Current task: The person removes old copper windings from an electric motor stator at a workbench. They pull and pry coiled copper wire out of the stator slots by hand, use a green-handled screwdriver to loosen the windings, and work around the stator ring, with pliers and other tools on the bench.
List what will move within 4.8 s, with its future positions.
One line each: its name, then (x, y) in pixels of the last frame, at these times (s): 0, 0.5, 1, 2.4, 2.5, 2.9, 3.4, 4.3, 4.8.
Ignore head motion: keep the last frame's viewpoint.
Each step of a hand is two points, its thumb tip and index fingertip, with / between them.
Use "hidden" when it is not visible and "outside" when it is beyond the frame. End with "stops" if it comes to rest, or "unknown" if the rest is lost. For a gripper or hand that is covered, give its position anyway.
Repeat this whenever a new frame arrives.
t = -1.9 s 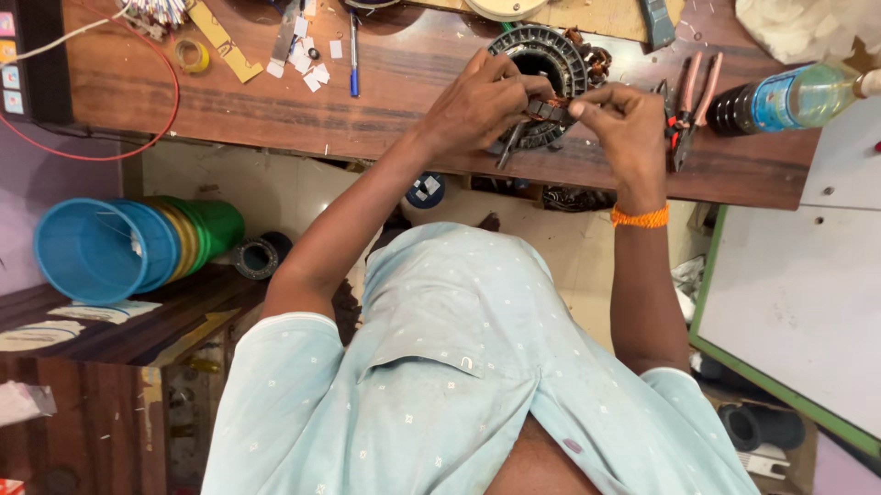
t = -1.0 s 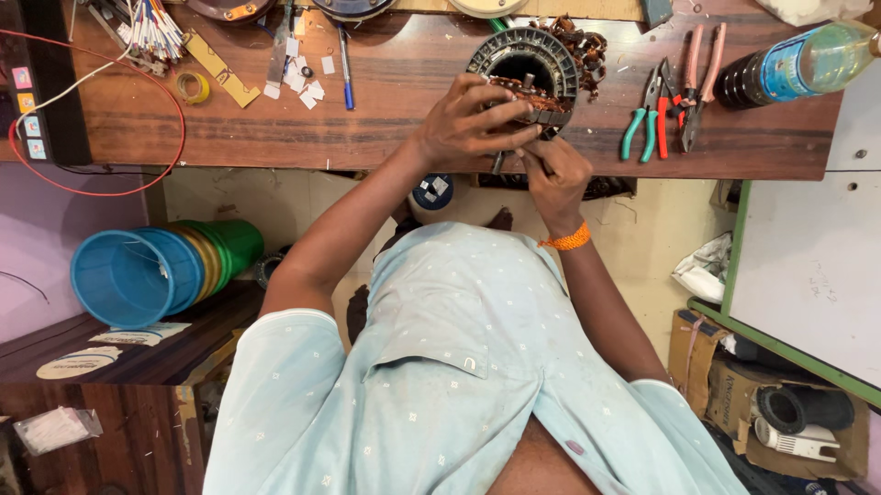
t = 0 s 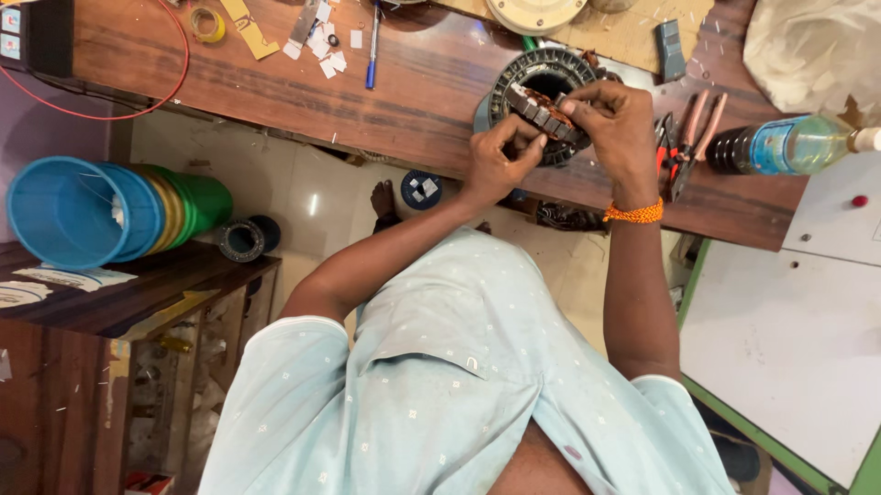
motor stator with copper windings and shaft: (542, 114) (558, 141) (569, 145) (550, 125) (554, 128) (566, 147) (573, 148) (558, 132) (568, 138)
left hand: (543, 138)/(533, 140) (552, 157)/(584, 120) (548, 158)/(569, 146) (546, 147)/(535, 148) (547, 150)/(541, 146) (547, 162)/(588, 142) (549, 171)/(569, 174) (556, 160)/(547, 163) (567, 160)/(597, 153)
right hand: (564, 102)/(565, 98) (591, 145)/(594, 139) (561, 168)/(564, 163) (581, 125)/(584, 126) (587, 131)/(588, 132) (586, 174)/(592, 174) (564, 177)/(568, 180) (588, 146)/(595, 140) (615, 140)/(617, 135)

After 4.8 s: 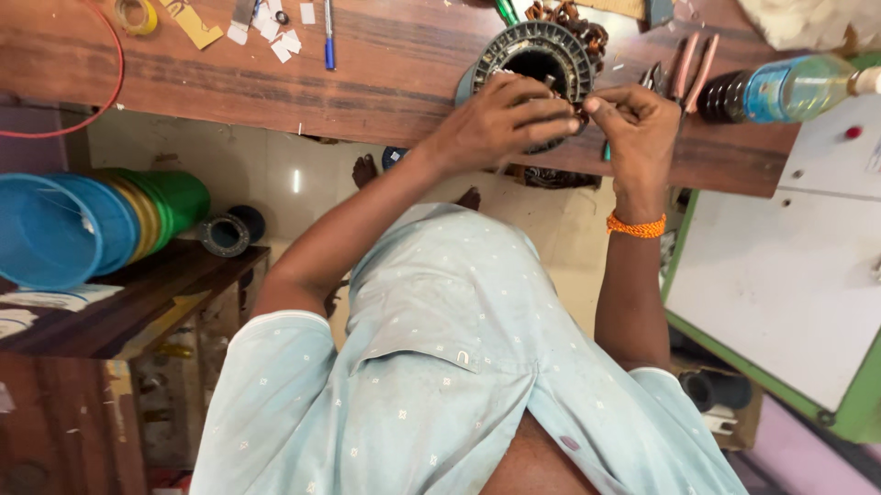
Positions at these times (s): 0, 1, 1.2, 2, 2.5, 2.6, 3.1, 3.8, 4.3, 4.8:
motor stator with copper windings and shaft: (537, 106) (541, 113) (533, 103) (536, 101) (552, 125) (553, 124) (537, 116) (534, 108) stops
left hand: (538, 129)/(568, 121) (529, 143)/(528, 140) (530, 132)/(518, 138) (539, 144)/(560, 127) (536, 144)/(556, 133) (529, 151)/(550, 147) (523, 158)/(529, 153) (523, 155)/(529, 147) (531, 135)/(524, 129) (525, 132)/(523, 123)
right hand: (589, 102)/(591, 96) (551, 165)/(559, 163) (555, 137)/(564, 132) (583, 112)/(587, 115) (546, 156)/(555, 159) (546, 155)/(551, 158) (538, 187)/(545, 185) (546, 174)/(556, 163) (556, 99)/(559, 96) (553, 93)/(555, 91)

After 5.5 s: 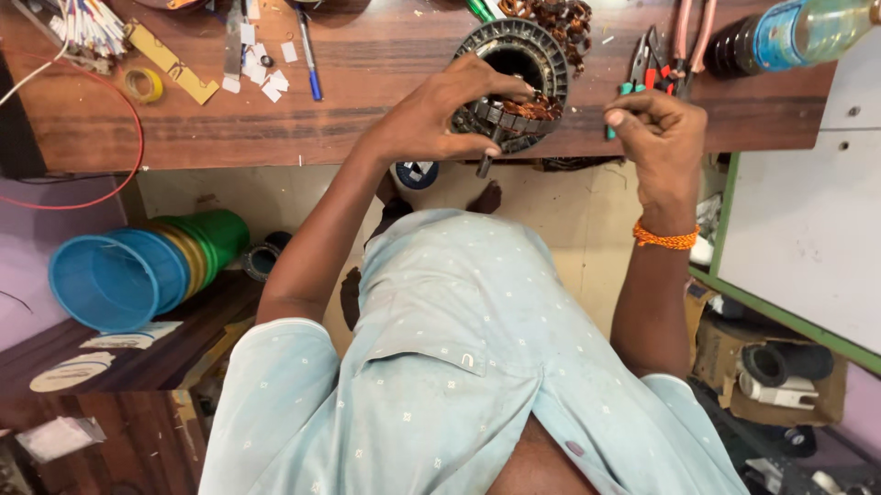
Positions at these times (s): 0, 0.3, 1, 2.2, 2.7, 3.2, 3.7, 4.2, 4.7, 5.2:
motor stator with copper windings and shaft: (512, 115) (517, 113) (507, 100) (523, 94) (524, 106) (520, 96) (520, 96) (527, 94) (519, 86) (528, 83)
left hand: (497, 159)/(524, 86) (500, 143)/(522, 94) (510, 146)/(522, 143) (527, 132)/(519, 112) (508, 139)/(529, 70) (504, 161)/(511, 150) (499, 192)/(508, 180) (515, 144)/(532, 130) (521, 128)/(517, 121) (533, 116)/(529, 122)
right hand: (611, 117)/(612, 109) (636, 129)/(634, 131) (525, 216)/(527, 209) (594, 89)/(596, 86) (581, 79)/(582, 80) (530, 172)/(520, 166) (537, 133)/(531, 136) (522, 146)/(523, 147) (556, 89)/(558, 81) (541, 44)/(546, 36)

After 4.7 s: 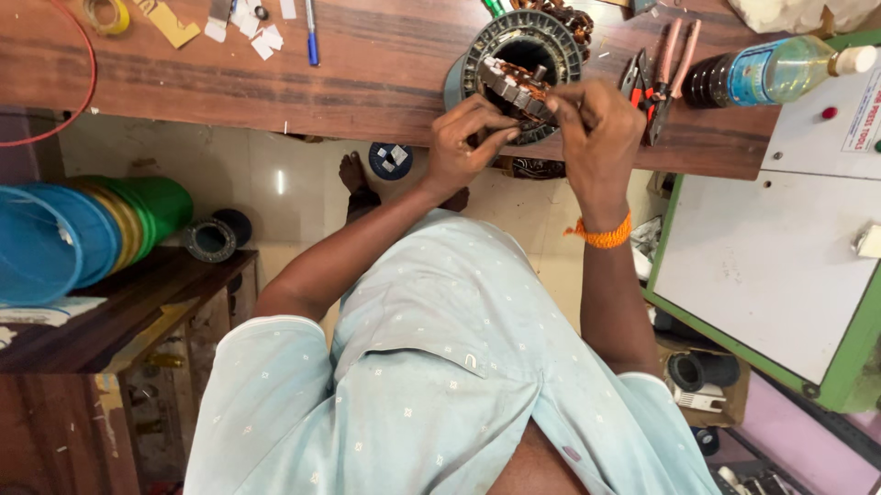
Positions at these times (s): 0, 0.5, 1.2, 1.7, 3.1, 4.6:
motor stator with copper windings and shaft: (519, 91) (526, 89) (532, 107) (537, 108) (536, 104) (534, 78)
left hand: (515, 132)/(512, 125) (525, 123)/(520, 128) (524, 132)/(561, 64) (516, 127)/(550, 124) (521, 113)/(568, 60) (573, 77)/(594, 48)
right hand: (556, 98)/(560, 91) (545, 53)/(552, 46) (571, 118)/(579, 120) (532, 136)/(537, 138) (574, 96)/(577, 93) (532, 77)/(530, 71)

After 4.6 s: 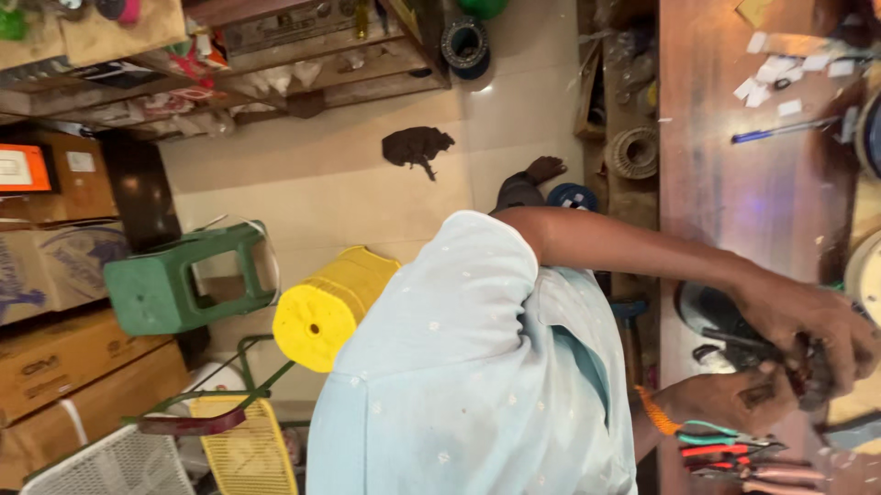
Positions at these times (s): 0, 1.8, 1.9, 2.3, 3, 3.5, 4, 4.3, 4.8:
motor stator with copper windings and shaft: (805, 364) (774, 336) stops
green-handled screwdriver: hidden hidden hidden (652, 388) (529, 250) (529, 250) (529, 250) (487, 257) (400, 269)
left hand: (808, 400)/(864, 421) (564, 271)/(571, 271) (604, 275)/(618, 274) (705, 361)/(752, 400) (627, 333)/(628, 339) (605, 306)/(617, 315) (506, 353)/(530, 350) (491, 370)/(510, 350) (475, 277)/(494, 262)

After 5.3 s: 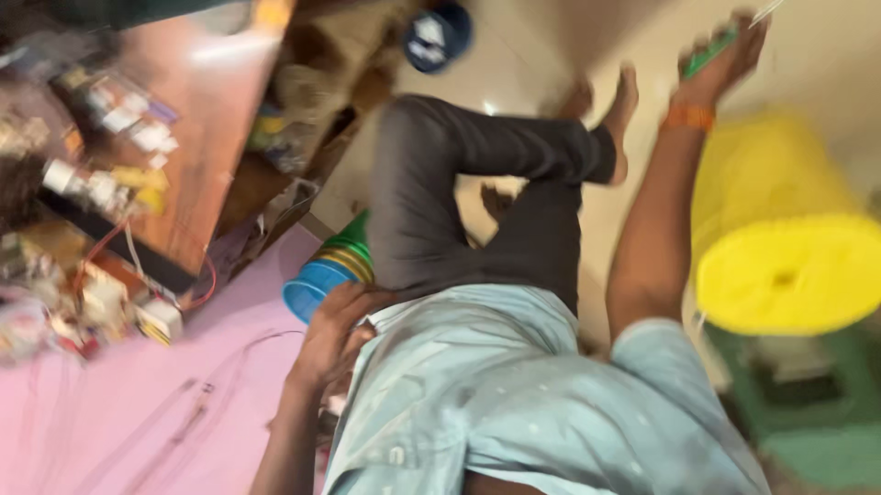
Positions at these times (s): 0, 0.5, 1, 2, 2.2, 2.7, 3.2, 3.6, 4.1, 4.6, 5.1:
green-handled screwdriver: (716, 49) outside outside outside outside outside (423, 20) outside outside outside outside
left hand: (380, 332)/(391, 294) (187, 247)/(178, 195) outside (95, 8)/outside (105, 5)/outside (109, 7)/outside (116, 12)/outside (126, 24)/outside outside outside outside
right hand: outside (187, 69)/(190, 58) outside (140, 25)/outside (138, 22)/outside (119, 23)/outside (128, 33)/(138, 24) (124, 17)/(156, 22) outside outside outside

